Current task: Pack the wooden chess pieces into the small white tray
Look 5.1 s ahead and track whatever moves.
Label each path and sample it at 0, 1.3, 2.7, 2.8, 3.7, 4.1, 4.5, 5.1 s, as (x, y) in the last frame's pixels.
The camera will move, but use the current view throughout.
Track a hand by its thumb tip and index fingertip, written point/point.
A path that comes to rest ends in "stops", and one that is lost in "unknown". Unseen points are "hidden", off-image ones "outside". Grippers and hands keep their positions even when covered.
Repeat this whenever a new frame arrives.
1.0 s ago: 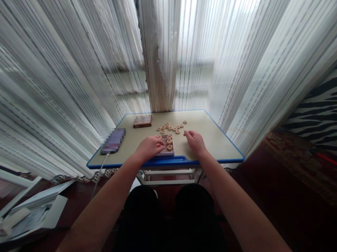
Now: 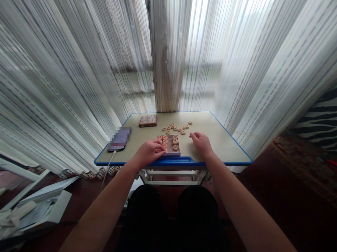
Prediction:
small white tray: (169, 146) (169, 146) (164, 144) (162, 144) (156, 141) stops
left hand: (165, 151)/(166, 153) (162, 140)/(164, 137) (157, 154)/(155, 128) (154, 153)/(153, 128) (150, 150)/(149, 130) stops
right hand: (191, 132)/(189, 137) (172, 128)/(170, 126) (175, 130)/(172, 128) (175, 131)/(172, 129) (161, 140)/(160, 139) (161, 140)/(160, 139) (161, 136)/(160, 137) (159, 133)/(157, 134)

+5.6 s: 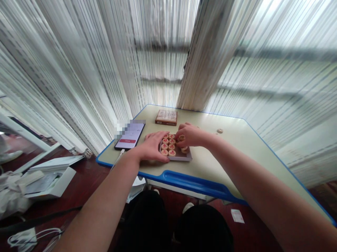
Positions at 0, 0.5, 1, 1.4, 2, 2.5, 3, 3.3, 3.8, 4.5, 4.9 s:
round wooden chess piece: (179, 143) (179, 148) (178, 150) (178, 150) (178, 150) (178, 150) (178, 150) (178, 150) (178, 150) (184, 149) (185, 149)
right hand: (178, 145)/(175, 141) (179, 140)/(177, 138) (183, 144)/(184, 142) (186, 146)/(184, 142) (186, 141)/(184, 139) (185, 137)/(182, 137) (187, 137)/(182, 136) (187, 138)/(182, 136) (185, 141)/(182, 141) (186, 151)/(181, 147) (186, 152)/(182, 149)

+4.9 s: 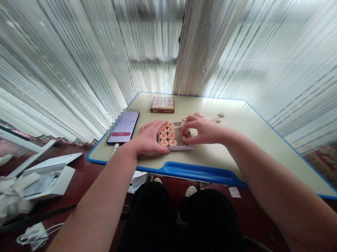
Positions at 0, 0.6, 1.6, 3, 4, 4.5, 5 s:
round wooden chess piece: hidden (192, 125) hidden (198, 127) (194, 146) stops
left hand: (168, 150)/(167, 122) (167, 150)/(167, 122) (172, 151)/(170, 118) (181, 109)/(175, 116) (188, 112)/(182, 116) stops
right hand: (187, 141)/(183, 137) (193, 118)/(193, 120) (205, 121)/(197, 118) (201, 129)/(197, 127) (202, 150)/(195, 145) (201, 146)/(195, 148) (202, 149)/(195, 151)

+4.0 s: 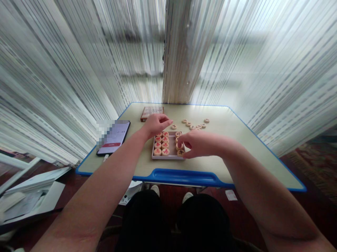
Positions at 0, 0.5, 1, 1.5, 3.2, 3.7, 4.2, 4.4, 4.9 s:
left hand: (173, 121)/(169, 124) (173, 122)/(169, 125) (172, 121)/(168, 125) (172, 122)/(168, 125) (160, 131)/(157, 134) (161, 131)/(159, 133) (158, 132)/(157, 135) (159, 132)/(158, 135) (161, 126)/(158, 129)
right hand: (186, 155)/(180, 151) (186, 152)/(181, 153) (186, 154)/(181, 157) (182, 146)/(177, 148) (205, 124)/(207, 124) (191, 125)/(191, 122) (189, 128)/(184, 120) (188, 126)/(184, 122) (186, 125)/(181, 120)

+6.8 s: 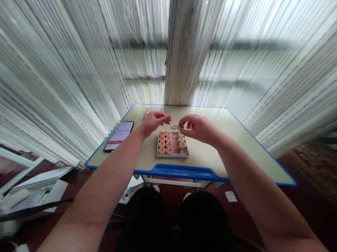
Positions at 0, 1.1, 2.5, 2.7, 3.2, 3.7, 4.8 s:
round wooden chess piece: (180, 127) (183, 150) (190, 154) stops
round wooden chess piece: (190, 126) (190, 126) (190, 126) (190, 126) (189, 126) (181, 124) (182, 132)
left hand: (173, 117)/(171, 121) (178, 124)/(176, 127) (165, 125)/(161, 135) (163, 127)/(162, 135) (164, 122)/(159, 130) (184, 124)/(181, 125) (177, 117)/(176, 120)
right hand: (182, 131)/(180, 128) (188, 153)/(184, 153) (203, 117)/(200, 118) (195, 127)/(195, 125) (187, 129)/(191, 125) (185, 129)/(185, 124) (182, 133)/(183, 131)

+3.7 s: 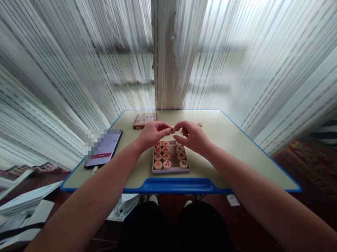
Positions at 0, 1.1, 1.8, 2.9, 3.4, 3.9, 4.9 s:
round wooden chess piece: (172, 130) (173, 138) (172, 142) (173, 144) stops
left hand: (174, 129)/(172, 130) (167, 123)/(167, 126) (169, 137)/(168, 139) unknown
right hand: (176, 135)/(176, 129) (173, 140)/(175, 137) (171, 144)/(174, 141) (173, 144)/(173, 146) (172, 143)/(172, 145) (176, 136)/(174, 138) (173, 130)/(172, 134)

